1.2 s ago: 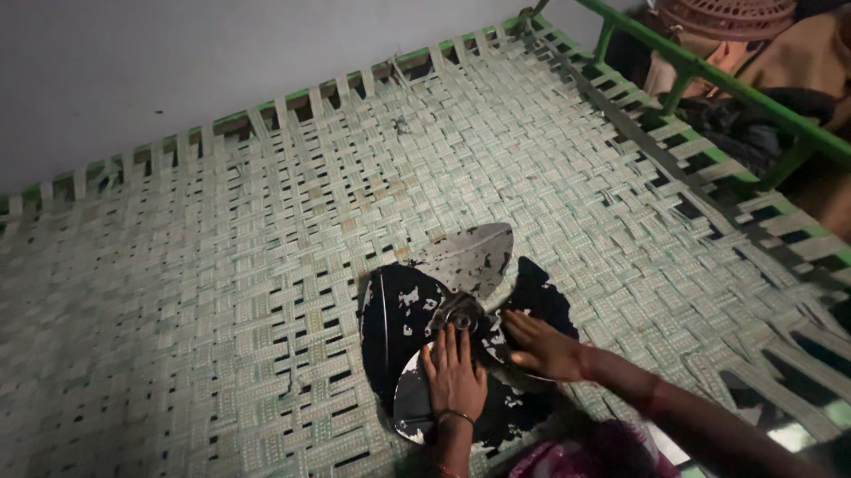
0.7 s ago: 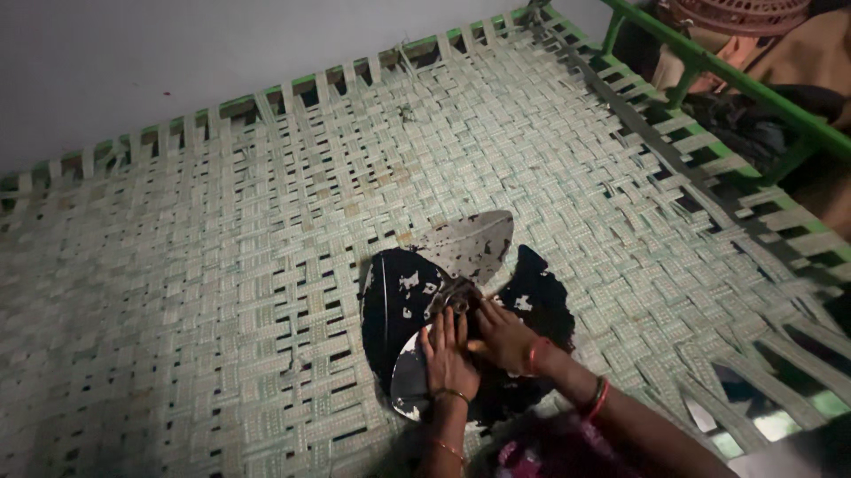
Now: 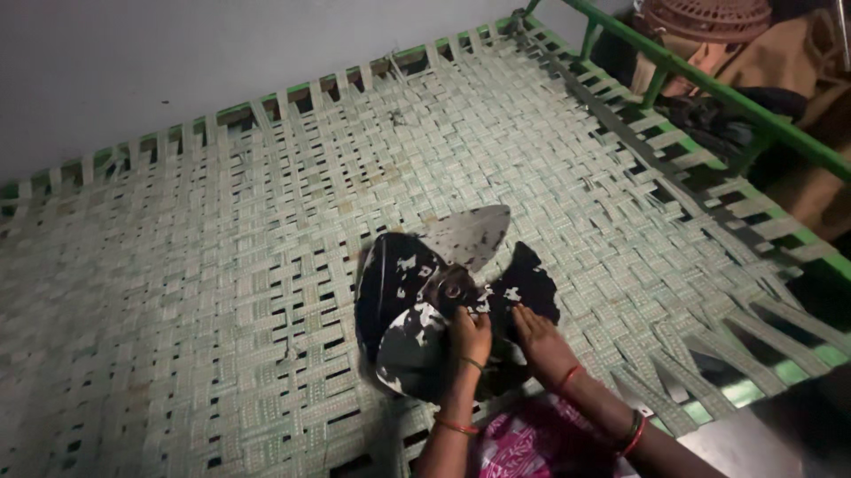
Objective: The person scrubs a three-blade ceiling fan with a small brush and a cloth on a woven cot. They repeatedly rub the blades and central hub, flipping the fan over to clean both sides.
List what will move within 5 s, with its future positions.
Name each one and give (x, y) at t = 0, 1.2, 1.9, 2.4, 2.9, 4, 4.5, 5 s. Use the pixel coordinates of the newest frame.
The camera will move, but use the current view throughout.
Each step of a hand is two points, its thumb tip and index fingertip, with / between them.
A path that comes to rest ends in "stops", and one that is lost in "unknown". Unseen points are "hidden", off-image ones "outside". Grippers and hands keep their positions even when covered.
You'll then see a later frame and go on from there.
small dark scrubbing cloth: hidden (519, 306) (500, 332) (499, 313) (478, 309) (520, 315) (528, 307) (537, 304)
left hand: (485, 310)/(476, 313) (456, 312)/(448, 296) (473, 322)/(456, 296) (468, 319)/(459, 298) (466, 320)/(461, 293) (479, 318)/(467, 302) stops
right hand: (523, 338)/(515, 304) (508, 298)/(540, 274) (495, 343)/(491, 328) (493, 328)/(490, 310) (469, 339)/(462, 314) (519, 318)/(508, 302) (536, 314)/(524, 287) (541, 324)/(537, 298)

